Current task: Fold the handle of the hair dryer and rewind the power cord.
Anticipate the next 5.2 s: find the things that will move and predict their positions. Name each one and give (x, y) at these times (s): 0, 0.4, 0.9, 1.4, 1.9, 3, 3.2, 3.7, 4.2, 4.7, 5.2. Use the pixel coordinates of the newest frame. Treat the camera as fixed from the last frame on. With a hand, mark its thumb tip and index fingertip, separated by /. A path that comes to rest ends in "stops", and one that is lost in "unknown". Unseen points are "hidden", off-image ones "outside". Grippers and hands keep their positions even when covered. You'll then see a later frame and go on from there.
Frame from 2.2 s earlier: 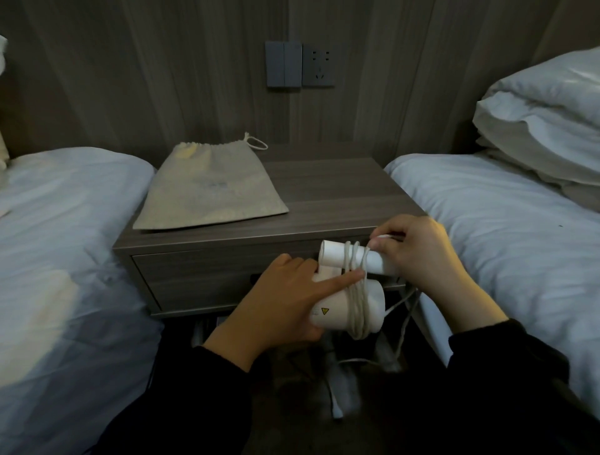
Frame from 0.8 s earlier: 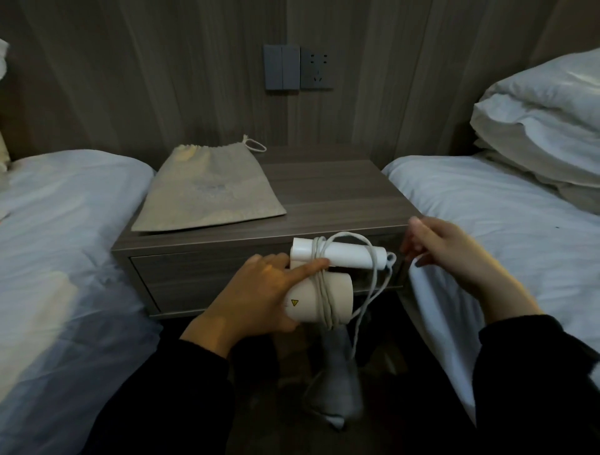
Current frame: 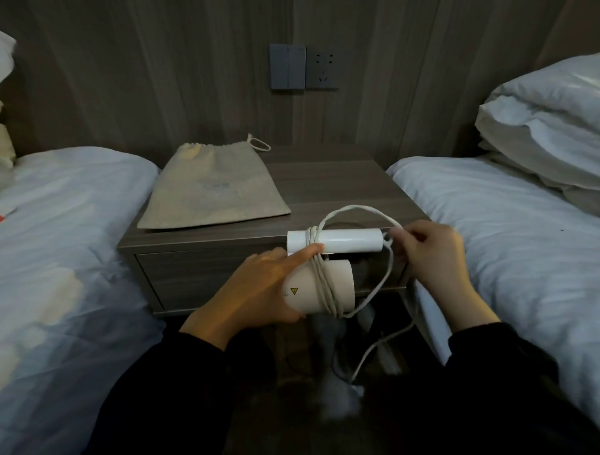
white hair dryer with cord: (325, 274) (329, 260) (313, 236) (308, 224) (287, 210) (319, 243) (327, 261) (348, 287) (351, 295) (342, 295) (337, 297)
left hand: (306, 313)/(322, 240) (318, 309)/(323, 226) (317, 275)/(293, 202) (312, 257)/(278, 184) (290, 262)/(271, 186) (298, 290)/(312, 214) (310, 299)/(331, 230) (320, 319)/(354, 254) (330, 324)/(364, 259) (323, 324)/(353, 258) (315, 334)/(345, 262)
right hand: (394, 225)/(395, 241) (382, 247)/(374, 252) (362, 251)/(359, 271) (354, 248)/(355, 266) (339, 251)/(348, 272) (380, 259)/(344, 261) (368, 249)/(363, 262) (384, 240)/(375, 241) (371, 245)/(359, 248) (361, 240)/(381, 255) (387, 238)/(409, 262)

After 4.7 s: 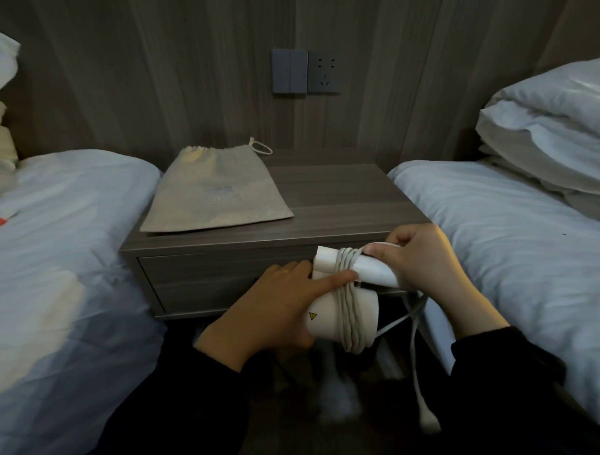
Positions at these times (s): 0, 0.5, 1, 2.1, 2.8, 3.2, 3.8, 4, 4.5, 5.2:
white hair dryer with cord: (346, 299) (340, 301) (333, 254) (313, 240) (311, 238) (313, 237) (313, 242) (323, 246) (325, 262) (329, 266)
left hand: (327, 328)/(357, 262) (318, 338)/(348, 266) (329, 304)/(319, 216) (322, 282)/(291, 206) (320, 283)/(290, 205) (322, 283)/(292, 203) (317, 292)/(303, 205) (323, 295)/(315, 210) (317, 313)/(318, 225) (321, 314)/(324, 229)
right hand: (364, 244)/(384, 259) (390, 242)/(412, 266) (373, 259)/(378, 288) (357, 274)/(360, 287) (370, 260)/(368, 272) (357, 267)/(369, 284) (376, 236)/(391, 239) (370, 240)/(394, 243) (352, 258)/(349, 254) (336, 284)/(334, 247)

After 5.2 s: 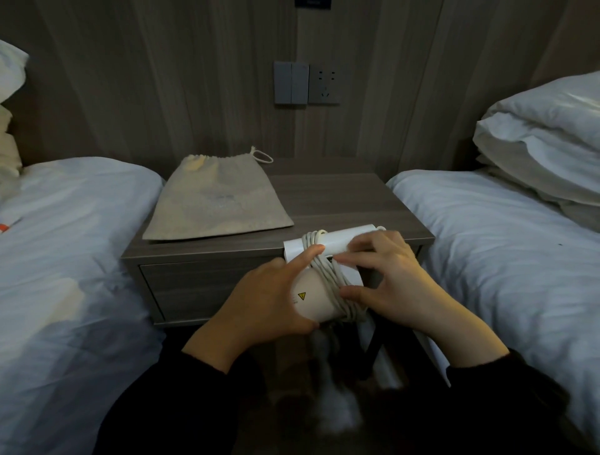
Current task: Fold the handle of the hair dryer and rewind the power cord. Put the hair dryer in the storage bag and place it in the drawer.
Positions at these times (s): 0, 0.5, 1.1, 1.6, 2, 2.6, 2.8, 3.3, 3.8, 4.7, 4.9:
white hair dryer with cord: (328, 275) (342, 299) (344, 263) (327, 252) (333, 238) (364, 224) (379, 216) (389, 207) (384, 209) (325, 248) (325, 242)
beige drawstring storage bag: (217, 198) (217, 198) (217, 198) (217, 198) (217, 198) (261, 197) (270, 193) (263, 195) (266, 196) (276, 188) (268, 186)
left hand: (321, 323)/(324, 238) (317, 332)/(342, 257) (328, 280)/(292, 207) (336, 272)/(268, 201) (339, 249)/(282, 186) (305, 242)/(302, 231) (248, 212)/(236, 229) (318, 231)/(314, 224) (286, 224)/(269, 232) (257, 220)/(267, 225) (264, 217)/(272, 221)
right hand: (335, 293)/(333, 256) (349, 323)/(347, 252) (364, 269)/(373, 267) (338, 264)/(360, 254) (345, 250)/(357, 239) (382, 227)/(380, 241) (398, 221)/(396, 234) (404, 215)/(401, 227) (402, 215)/(388, 234) (355, 248)/(335, 270) (351, 243)/(333, 264)

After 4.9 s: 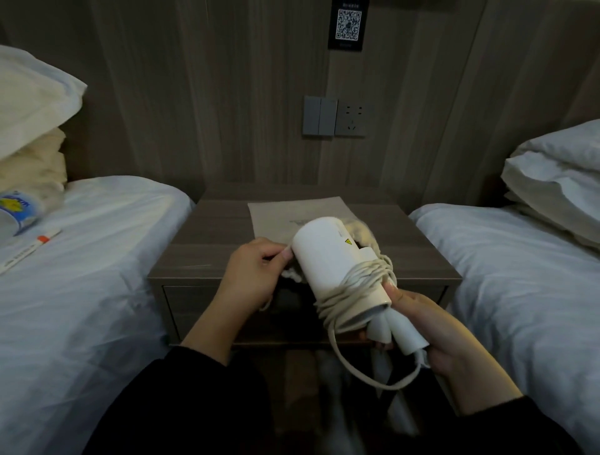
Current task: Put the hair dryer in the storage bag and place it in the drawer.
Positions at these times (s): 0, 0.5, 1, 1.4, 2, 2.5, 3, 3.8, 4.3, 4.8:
white hair dryer with cord: (349, 278) (349, 297) (378, 269) (366, 271) (362, 283) (363, 284) (367, 267) (369, 269) (375, 265) (379, 263)
beige drawstring storage bag: (294, 218) (299, 222) (309, 228) (296, 220) (302, 202) (334, 222) (341, 221) (332, 218) (320, 222) (316, 220)
left hand: (288, 248)/(295, 252) (301, 241)/(307, 241) (326, 263)/(321, 272) (333, 228)/(328, 207) (374, 219)/(366, 225) (380, 240)/(378, 240) (328, 271)/(327, 260) (325, 247)/(318, 247) (326, 258)/(327, 257) (331, 254)/(329, 257)
right hand: (376, 283)/(354, 301) (371, 296)/(366, 303) (396, 274)/(383, 293) (383, 275)/(377, 288) (373, 282)/(379, 281) (375, 272)/(374, 294) (384, 265)/(373, 283) (383, 266)/(370, 279) (391, 258)/(373, 270) (384, 250)/(385, 268)

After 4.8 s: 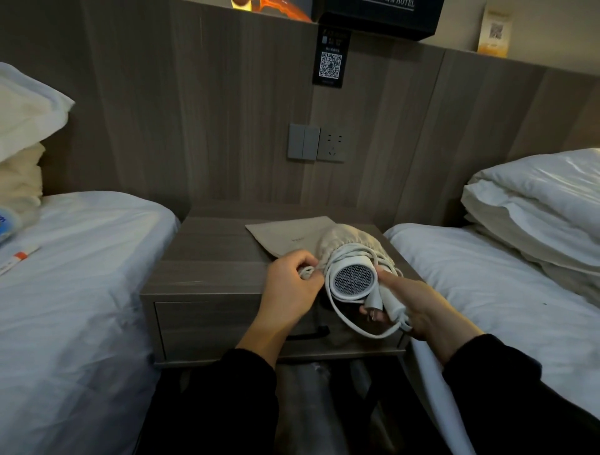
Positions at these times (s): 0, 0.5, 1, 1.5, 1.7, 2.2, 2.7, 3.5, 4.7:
white hair dryer with cord: (361, 278) (362, 278) (356, 275) (350, 272) (348, 273) (347, 276) (318, 262) (329, 264) (323, 267)
beige drawstring storage bag: (309, 239) (314, 240) (307, 240) (317, 234) (316, 233) (315, 236) (309, 231) (306, 232) (330, 237)
left hand: (320, 270)/(318, 273) (321, 280)/(324, 279) (326, 281)/(320, 284) (335, 259)/(321, 241) (328, 257)/(324, 246) (315, 265)/(316, 251) (330, 282)/(309, 231) (348, 287)/(324, 229) (292, 265)/(288, 249)
right hand: (366, 266)/(366, 282) (367, 265)/(378, 285) (362, 264)/(362, 274) (360, 253)/(369, 264) (356, 252)/(367, 264) (352, 261)/(354, 270) (341, 261)/(333, 262) (355, 259)/(356, 256) (336, 295)/(354, 247)

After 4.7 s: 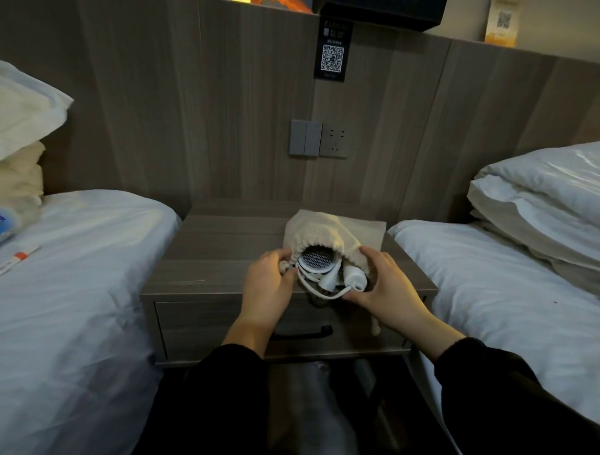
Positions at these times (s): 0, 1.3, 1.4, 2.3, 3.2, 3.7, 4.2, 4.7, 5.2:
white hair dryer with cord: (326, 265) (319, 269) (319, 269) (330, 260) (334, 275) hidden hidden hidden hidden
beige drawstring storage bag: (333, 235) (322, 233) (323, 232) (317, 232) (329, 241) (338, 188) (336, 177) (347, 189) (345, 193)
left hand: (294, 264)/(290, 247) (293, 270)/(301, 267) (293, 271)/(301, 268) (299, 266)/(306, 262) (293, 268)/(281, 287) (292, 108)/(300, 130) (263, 75)/(268, 90) (364, 102)/(352, 94) (359, 137)/(354, 129)
right hand: (339, 294)/(358, 245) (332, 292)/(323, 260) (329, 290)/(327, 264) (348, 253)/(347, 250) (370, 279)/(385, 297) (402, 117)/(391, 148) (458, 86)/(439, 99) (437, 63)/(425, 72) (392, 129)/(366, 118)

